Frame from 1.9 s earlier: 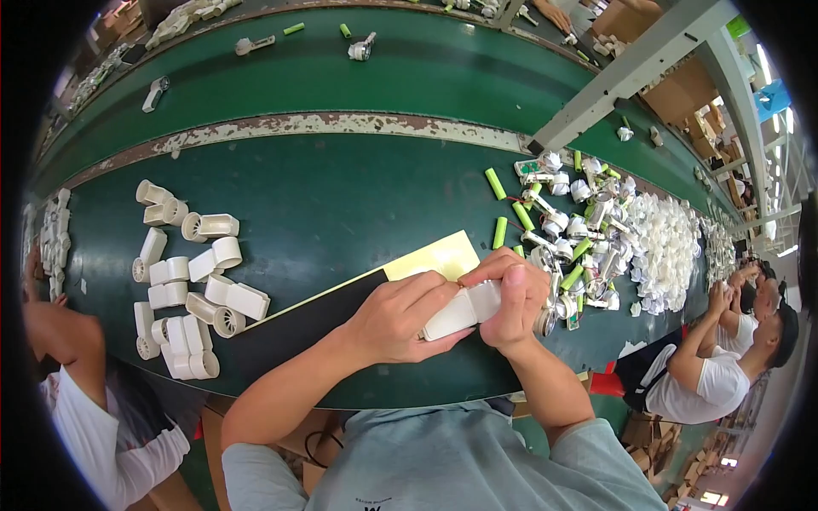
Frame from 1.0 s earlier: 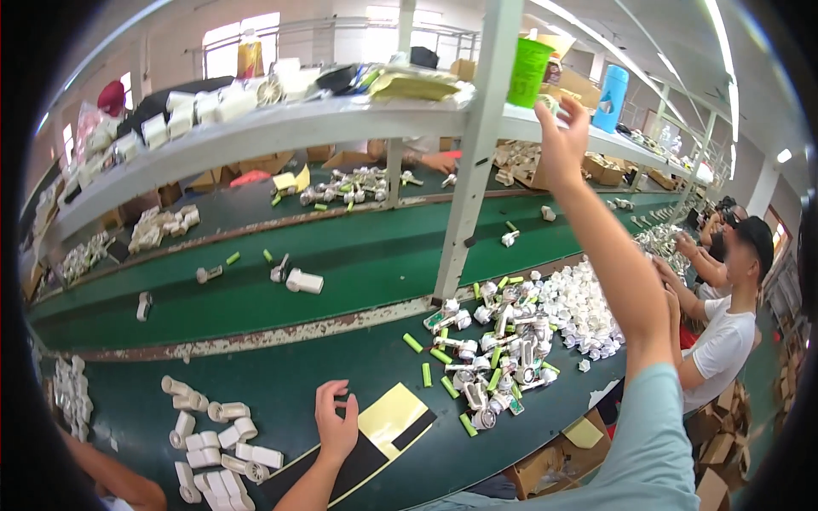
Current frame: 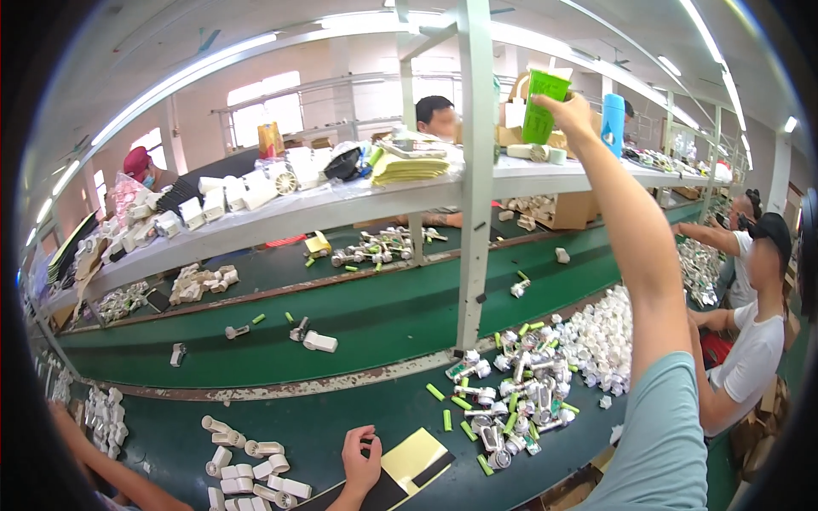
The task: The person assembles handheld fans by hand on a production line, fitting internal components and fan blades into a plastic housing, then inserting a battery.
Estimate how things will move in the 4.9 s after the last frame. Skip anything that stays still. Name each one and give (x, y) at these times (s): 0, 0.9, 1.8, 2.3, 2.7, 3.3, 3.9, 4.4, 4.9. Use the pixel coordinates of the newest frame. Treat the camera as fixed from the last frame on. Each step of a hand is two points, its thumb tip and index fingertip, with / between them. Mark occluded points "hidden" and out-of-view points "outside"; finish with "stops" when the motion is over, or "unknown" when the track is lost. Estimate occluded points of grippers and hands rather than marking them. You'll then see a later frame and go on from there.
green drink cup: (543, 106) (649, 494) (654, 488) (660, 478) (659, 474) (667, 477) (669, 477) (655, 494) (619, 475)
left hand: (379, 440)/(374, 430) (471, 488)/(478, 469) (502, 504)/(493, 495) (499, 507)/(482, 504) (500, 508)/(488, 497) (504, 506)/(485, 498) (504, 504)/(486, 498) (502, 504)/(485, 497) (517, 505)/(505, 490)
right hand: (536, 99)/(550, 96) (638, 499)/(664, 472) (664, 496)/(671, 488) (666, 491)/(677, 479) (663, 486)/(675, 474) (671, 491)/(681, 482) (673, 489)/(684, 482) (662, 499)/(663, 487) (604, 487)/(630, 463)

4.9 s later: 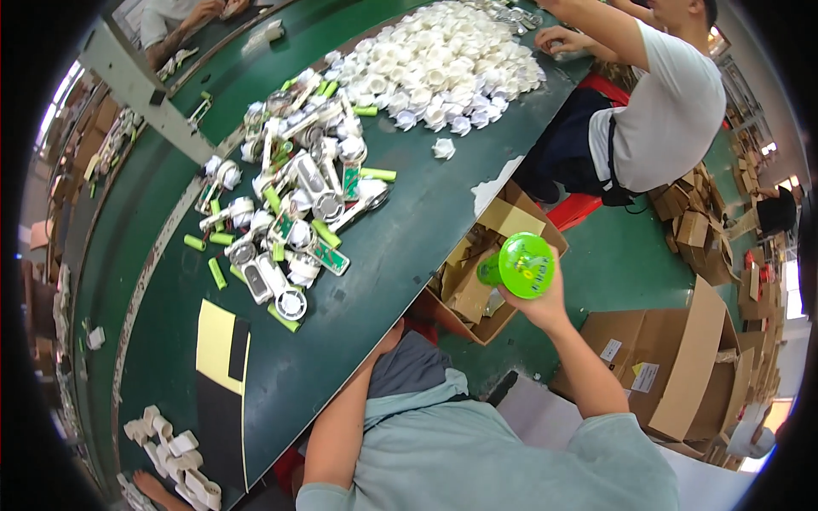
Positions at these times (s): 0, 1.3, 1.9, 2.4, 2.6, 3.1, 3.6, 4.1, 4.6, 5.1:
green drink cup: (518, 267) (473, 298) (480, 308) (490, 306) (500, 306) (582, 476) outside outside outside outside
left hand: (408, 318)/(388, 301) (400, 317)/(383, 318) (404, 317)/(387, 316) (406, 315)/(391, 318) (400, 316)/(385, 319) stops
right hand: (501, 288)/(529, 247) (462, 311)/(485, 291) (470, 324)/(493, 302) (477, 322)/(503, 300) (485, 330)/(520, 293) (573, 456)/(613, 449) outside outside outside outside

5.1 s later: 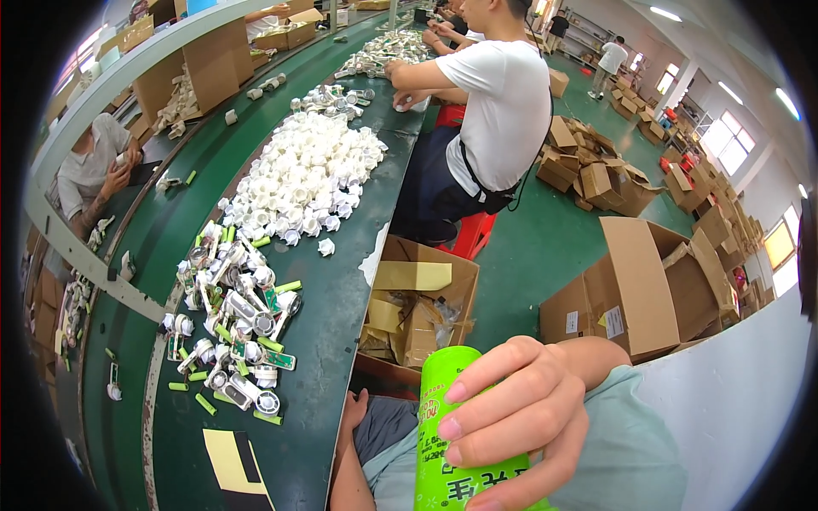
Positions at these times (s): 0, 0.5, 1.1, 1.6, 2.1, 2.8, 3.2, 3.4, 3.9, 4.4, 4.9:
green drink cup: (464, 441) (451, 443) (442, 448) (436, 451) (440, 455) (427, 458) (426, 456) (425, 452) (420, 480) hidden hidden
left hand: (368, 390)/(357, 398) (368, 394)/(357, 400) (374, 391)/(362, 393) (381, 388)/(367, 387) (393, 390)/(378, 386) (403, 399)/(388, 390) (408, 400)/(392, 388) (410, 397)/(394, 384) (391, 374)/(373, 359) (376, 382)/(359, 371) (410, 411)/(411, 395)
right hand: (483, 470)/(477, 499) (466, 475)/(460, 503) (457, 482)/outside (451, 494)/outside (454, 503)/outside (445, 507)/outside (434, 498)/outside (434, 498)/outside (414, 489)/(357, 464) unknown

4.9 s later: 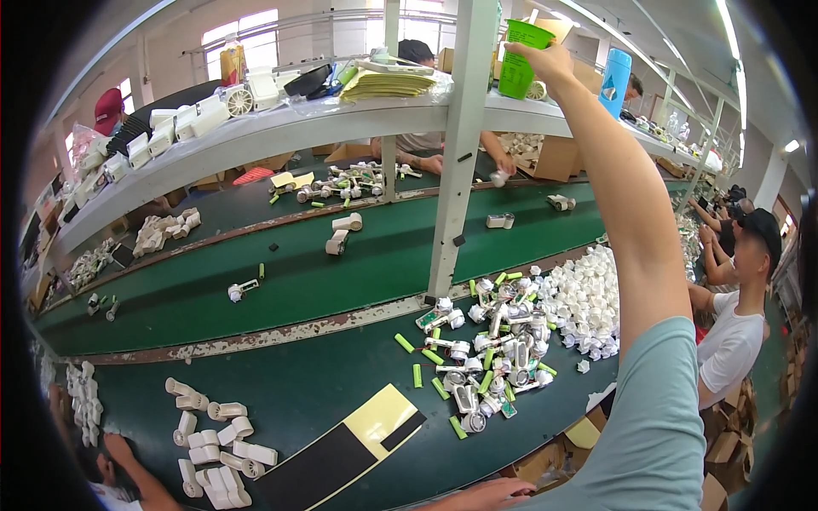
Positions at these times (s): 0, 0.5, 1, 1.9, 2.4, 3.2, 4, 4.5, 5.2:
green drink cup: (521, 60) (520, 79) stops
white plastic fan housing: (227, 410) (227, 410) (227, 410) (234, 397) (237, 390) (337, 408) (351, 404) (370, 410) (372, 411)
fan inner assembly with wired green battery: hidden hidden hidden hidden (462, 344) (424, 367) (387, 380) (401, 376) (389, 384)
left hand: (531, 498)/(536, 490) (503, 487)/(512, 475) (343, 439)/(338, 426) (242, 401)/(232, 374) (244, 376)/(232, 382) (347, 389)/(340, 391) (339, 396)/(373, 386) (372, 412)/(386, 398) (379, 417)/(384, 401)
right hand: (510, 48)/(530, 52) (524, 56)/(552, 43) (423, 482)/(410, 469) (443, 497)/(421, 483) (467, 351)/(463, 337) (437, 353)/(434, 356) (396, 380)/(387, 370) (414, 378)/(401, 367) (411, 453)/(386, 446)

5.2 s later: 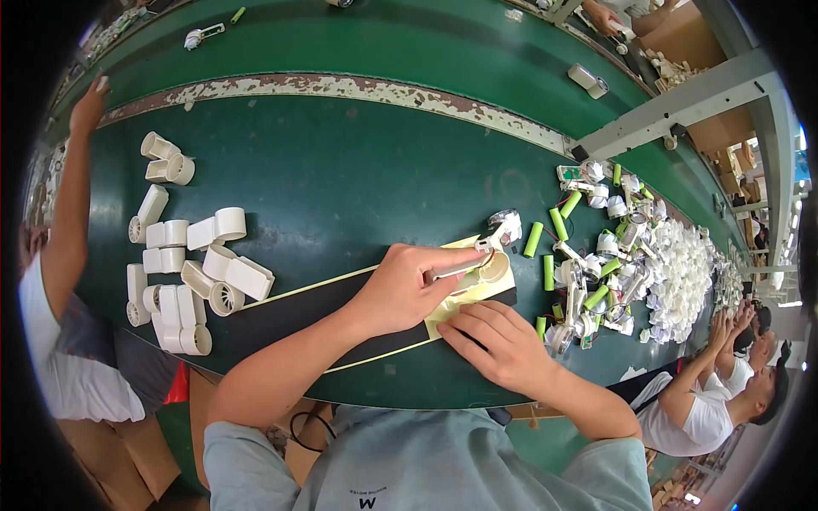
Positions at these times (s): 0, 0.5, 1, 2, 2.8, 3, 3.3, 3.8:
white plastic fan housing: (467, 270) (467, 252) (459, 265) (459, 268) (467, 280) (465, 273) (469, 283) (455, 275)
fan inner assembly with wired green battery: (498, 234) (499, 223) (502, 231) (499, 231) (496, 243) (508, 248) (478, 261) (456, 258)
black foam adhesive strip: (492, 301) (453, 304) (459, 275) (456, 271) (452, 269) (451, 269) (455, 281) hidden
left hand: (458, 275)/(476, 253) (458, 257)/(474, 231) (441, 277)/(482, 247) (449, 272)/(474, 257) (462, 280)/(479, 262) (472, 294)/(473, 267) (479, 300)/(483, 275) (473, 280)/(457, 235)
right hand: (473, 346)/(450, 325) (446, 325)/(450, 295) (484, 288)/(478, 269) (497, 280)/(489, 267) (525, 242)/(502, 230) (538, 266)/(544, 238) (505, 280)/(512, 254) (486, 274)/(488, 246)

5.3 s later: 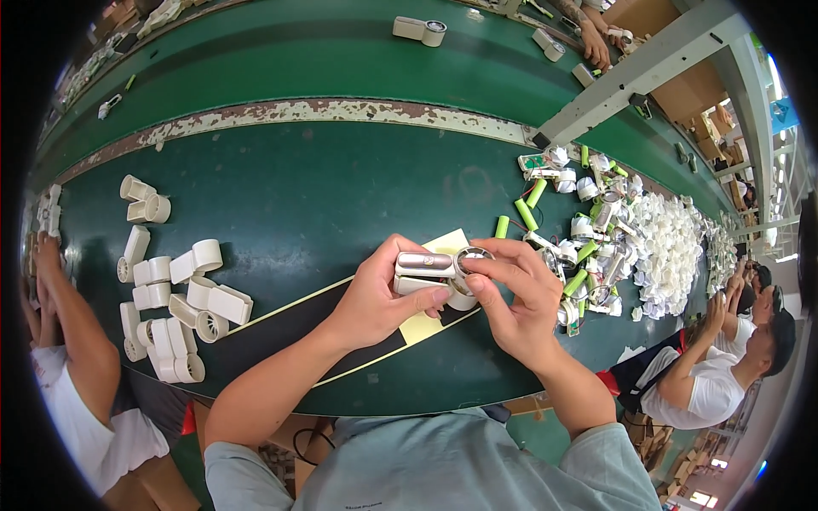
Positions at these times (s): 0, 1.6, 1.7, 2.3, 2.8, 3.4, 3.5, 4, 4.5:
white plastic fan housing: (435, 289) (432, 289) (430, 290) (444, 299) (449, 281) (428, 293) (432, 294) (428, 298) (437, 282)
fan inner assembly with wired green battery: (440, 264) (439, 273) (438, 274) (454, 307) (451, 302) (444, 284) (451, 283) (443, 288) (443, 299)
left hand: (446, 293)/(433, 265) (443, 299)/(429, 261) (441, 299)/(428, 261) (449, 315)/(464, 285) (457, 314)/(454, 266) (449, 308)/(436, 280) (455, 310)/(440, 282) (455, 315)/(441, 286) (445, 315)/(438, 262)
right hand: (470, 279)/(470, 261) (467, 287)/(472, 273) (464, 288)/(470, 273) (481, 267)/(462, 267) (480, 266)/(469, 243) (450, 292)/(445, 264) (458, 290)/(451, 266) (455, 291)/(448, 267) (485, 244)/(456, 250)

